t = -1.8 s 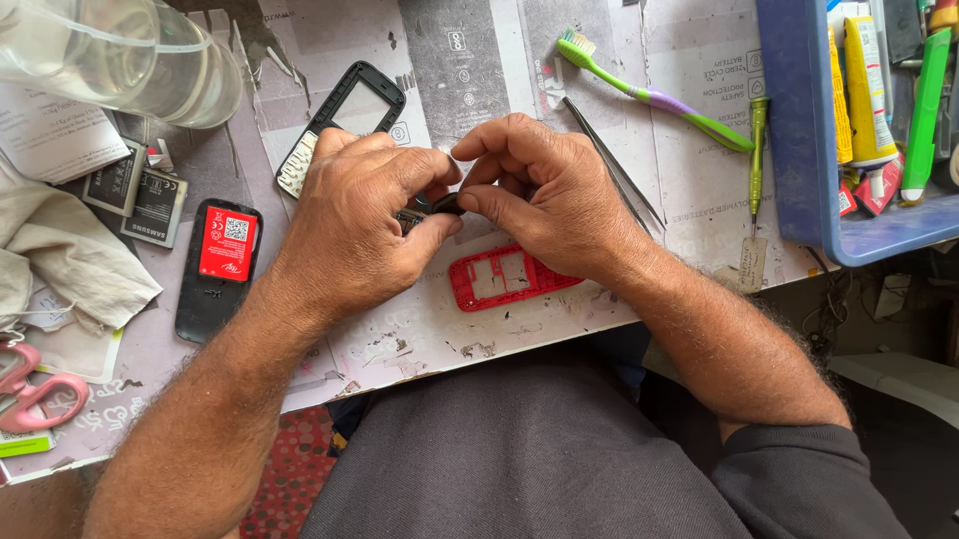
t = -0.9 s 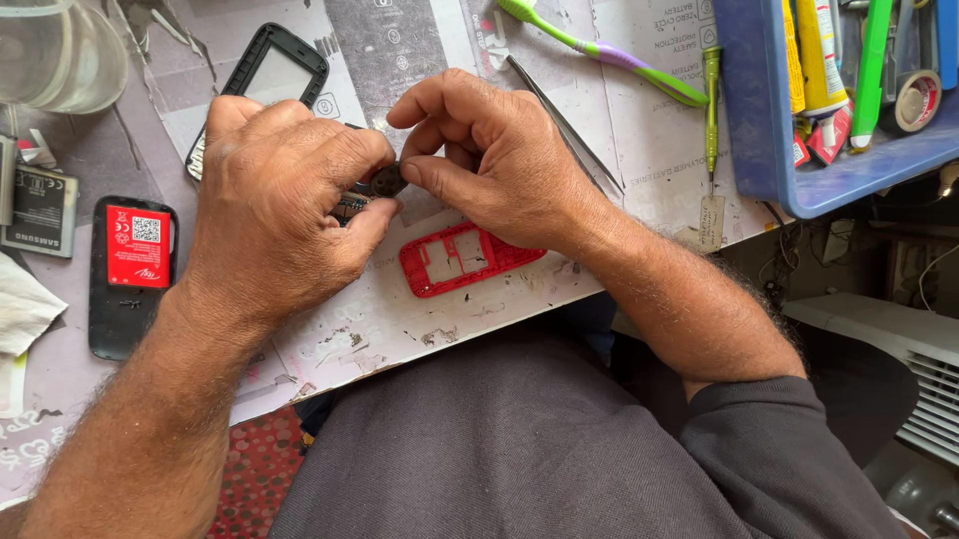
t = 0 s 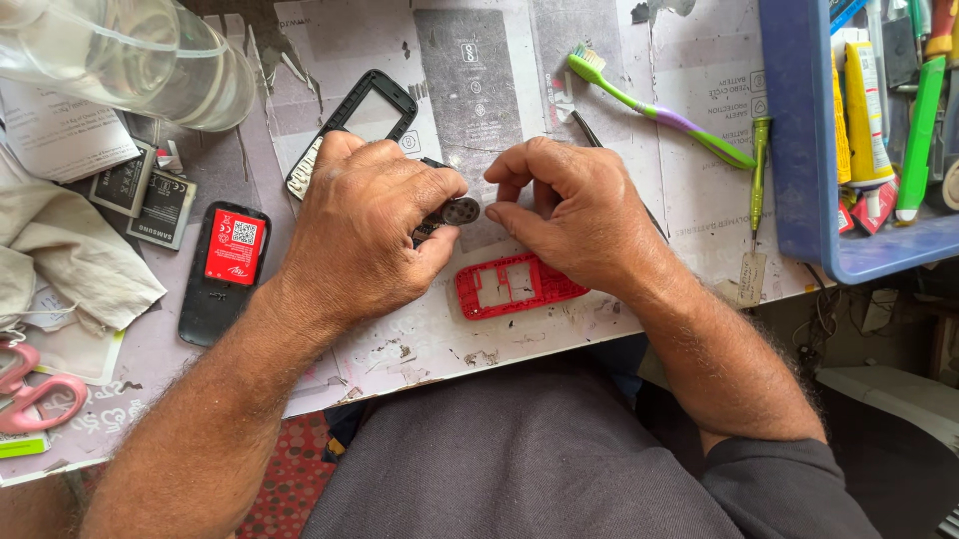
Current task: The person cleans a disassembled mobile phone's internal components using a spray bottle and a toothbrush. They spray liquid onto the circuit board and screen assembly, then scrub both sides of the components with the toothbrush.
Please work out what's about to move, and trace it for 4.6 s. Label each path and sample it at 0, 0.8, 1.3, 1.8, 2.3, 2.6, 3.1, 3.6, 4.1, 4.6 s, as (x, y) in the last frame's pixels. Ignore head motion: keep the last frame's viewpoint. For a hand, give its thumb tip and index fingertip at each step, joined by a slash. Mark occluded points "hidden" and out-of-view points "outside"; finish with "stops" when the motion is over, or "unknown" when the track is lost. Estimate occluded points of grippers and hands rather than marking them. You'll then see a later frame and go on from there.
left hand: (455, 229)/(461, 191) (456, 226)/(459, 201) (459, 231)/(455, 200) (458, 210)/(451, 190) (458, 209)/(454, 189) (455, 207)/(451, 190) (453, 215)/(451, 192) (457, 213)/(453, 183) (435, 107)/(435, 106) (437, 146)/(415, 140)
right hand: (495, 215)/(497, 179) (538, 171)/(544, 155) (545, 162)/(553, 149) (558, 139)/(571, 136) (557, 136)/(565, 131) (555, 137)/(565, 131) (552, 142)/(564, 136) (553, 139)/(567, 132) (595, 124)/(604, 132) (816, 118)/(837, 111)

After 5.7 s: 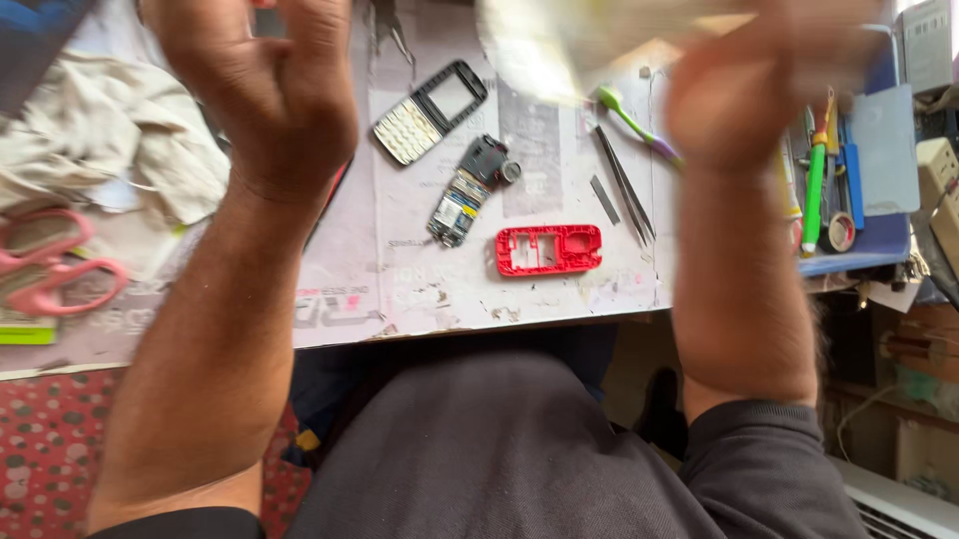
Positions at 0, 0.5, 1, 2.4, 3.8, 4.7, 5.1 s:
phone circuit board with speaker: (466, 192) (466, 192) hidden (480, 180) (527, 197) (531, 205) (506, 200)
red phone housing frame: (548, 250) (569, 242) (578, 166) (570, 78) stops
clear spray bottle: hidden (834, 174) (863, 209) (691, 229) (691, 226) (717, 235) (715, 297)

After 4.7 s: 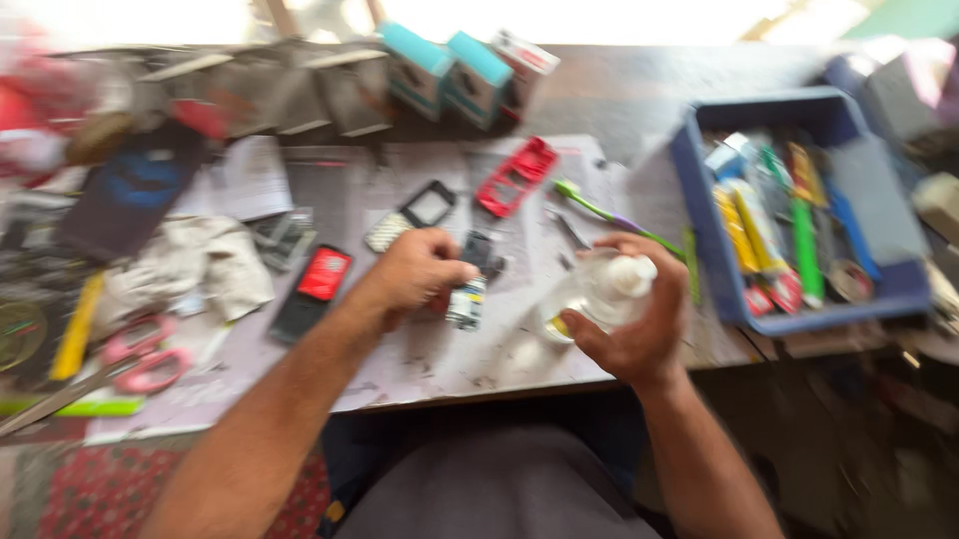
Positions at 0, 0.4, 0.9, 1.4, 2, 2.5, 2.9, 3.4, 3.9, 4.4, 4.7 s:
phone circuit board with speaker: (472, 280) (442, 279) (444, 277) (445, 279) (447, 270) (455, 274) stops
clear spray bottle: (599, 293) (589, 355) (584, 286) (612, 290) (584, 330) (520, 345) (515, 347) (513, 348) (517, 356) (508, 362) (518, 355)
left hand: (472, 273)/(458, 271) (441, 273)/(429, 273) (445, 272)/(431, 271) (443, 270)/(433, 269) (445, 268)/(432, 266) (452, 269)/(445, 265) stops
right hand: (556, 315)/(628, 247) (629, 345)/(571, 223) (621, 335)/(596, 251) (609, 319)/(649, 215) (585, 367)/(610, 228) (510, 382)/(494, 286) (501, 370)/(491, 282) (501, 374)/(489, 283) (502, 386)/(496, 302) (494, 394)/(484, 305) (505, 384)/(505, 298)

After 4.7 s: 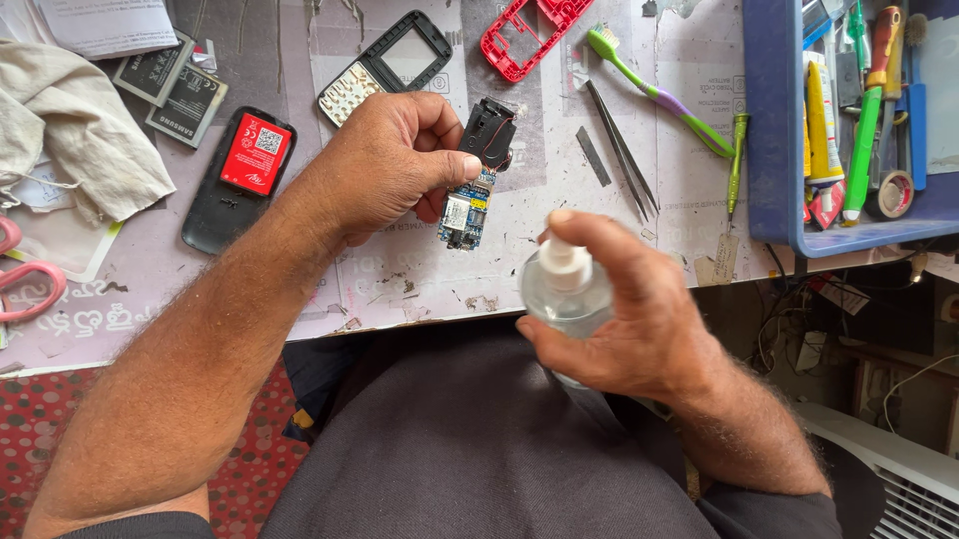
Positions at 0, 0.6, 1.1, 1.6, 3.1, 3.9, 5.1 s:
phone circuit board with speaker: (477, 175) (473, 173) (472, 174) (472, 171) (484, 148) (494, 155) (486, 154)
clear spray bottle: (568, 295) (584, 303) (942, 154) outside (721, 7) stops
green and purple toothbrush: (661, 96) (661, 96) (661, 96) (661, 96) (608, 127) (581, 133) (586, 160)
left hand: (474, 165)/(463, 161) (474, 164)/(461, 157) (468, 163)/(459, 162) (473, 160)/(461, 159) (470, 117)/(488, 117) (473, 86)/(525, 110) (448, 60)/(511, 90)
right hand: (533, 318)/(562, 218) (543, 333)/(570, 232) (829, 174)/outside outside (511, 199)/(520, 154) (499, 208)/(523, 158) (519, 218)/(541, 187)

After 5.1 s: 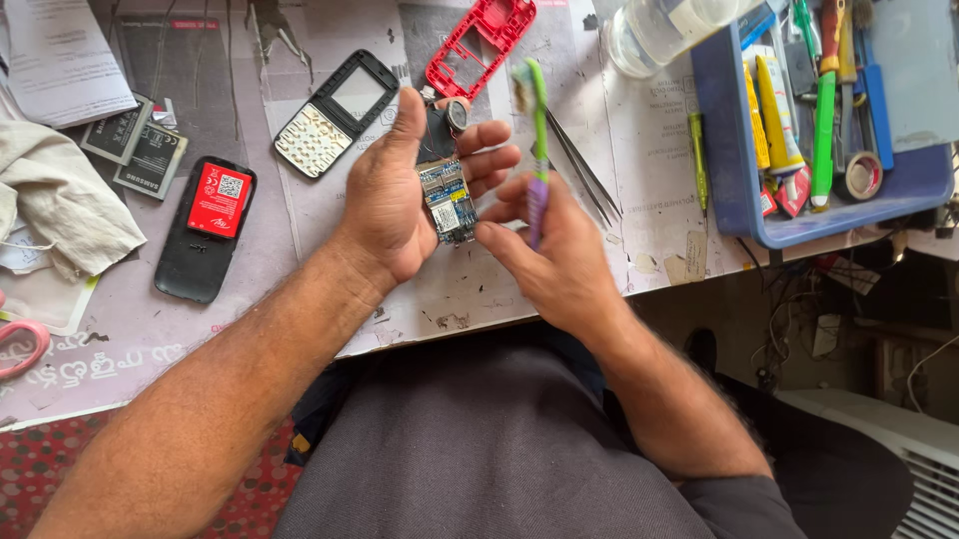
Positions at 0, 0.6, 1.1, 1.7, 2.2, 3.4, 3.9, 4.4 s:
phone circuit board with speaker: (444, 175) (458, 196) (440, 218) (447, 200) (439, 162) (430, 181) stops
green and purple toothbrush: (539, 172) (540, 173) (510, 194) (543, 176) (499, 148) (502, 205) (502, 206) (491, 223)
left hand: (396, 94)/(463, 114) (428, 109)/(424, 132) (435, 175)/(395, 127) (498, 265)/(431, 208) (429, 207)/(421, 155) (429, 237)/(402, 193) stops
right hand: (483, 232)/(501, 201) (482, 229)/(503, 222) (470, 246)/(478, 248) (551, 212)/(522, 205) (499, 179)/(499, 146) (520, 240)/(503, 194) (522, 236)/(507, 195) (519, 247)/(500, 205)

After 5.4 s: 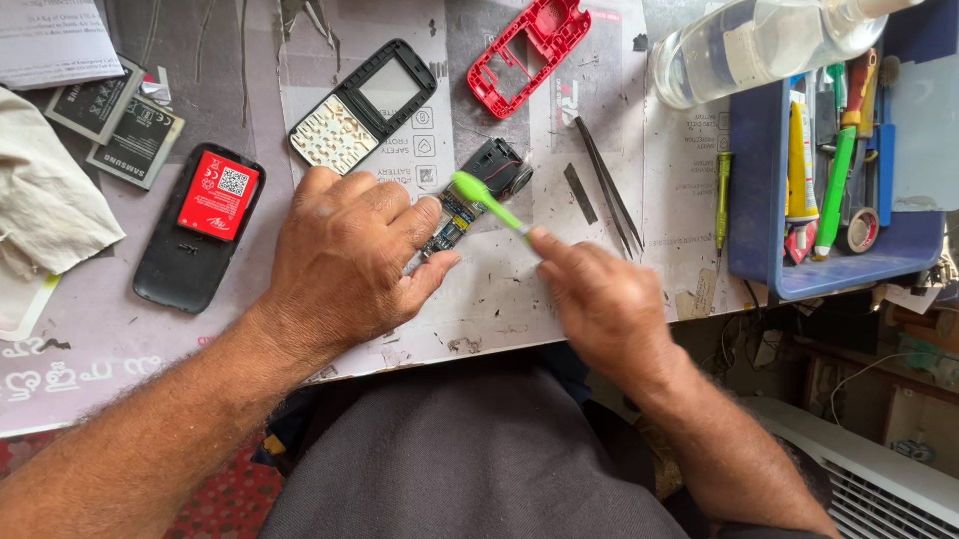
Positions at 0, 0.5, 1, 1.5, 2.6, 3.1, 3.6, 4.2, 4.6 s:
phone circuit board with speaker: (463, 202) (468, 202) (472, 198) stops
green and purple toothbrush: (530, 235) (532, 255) (525, 241) (537, 231) (529, 250) (552, 238) (557, 244) (530, 242) (512, 242)
left hand: (458, 267)/(432, 222) (460, 262)/(426, 217) (466, 261)/(421, 228) (458, 260)/(419, 230) (453, 255)/(419, 241) (452, 254)/(420, 240) (452, 251)/(421, 237) (453, 254)/(416, 222) (455, 255)/(421, 176)
right hand: (549, 269)/(542, 230) (541, 284)/(532, 246) (536, 284)/(525, 242) (560, 251)/(543, 228) (559, 258)/(538, 237) (570, 262)/(551, 241) (577, 260)/(558, 240) (548, 256)/(531, 235) (536, 264)/(513, 236)

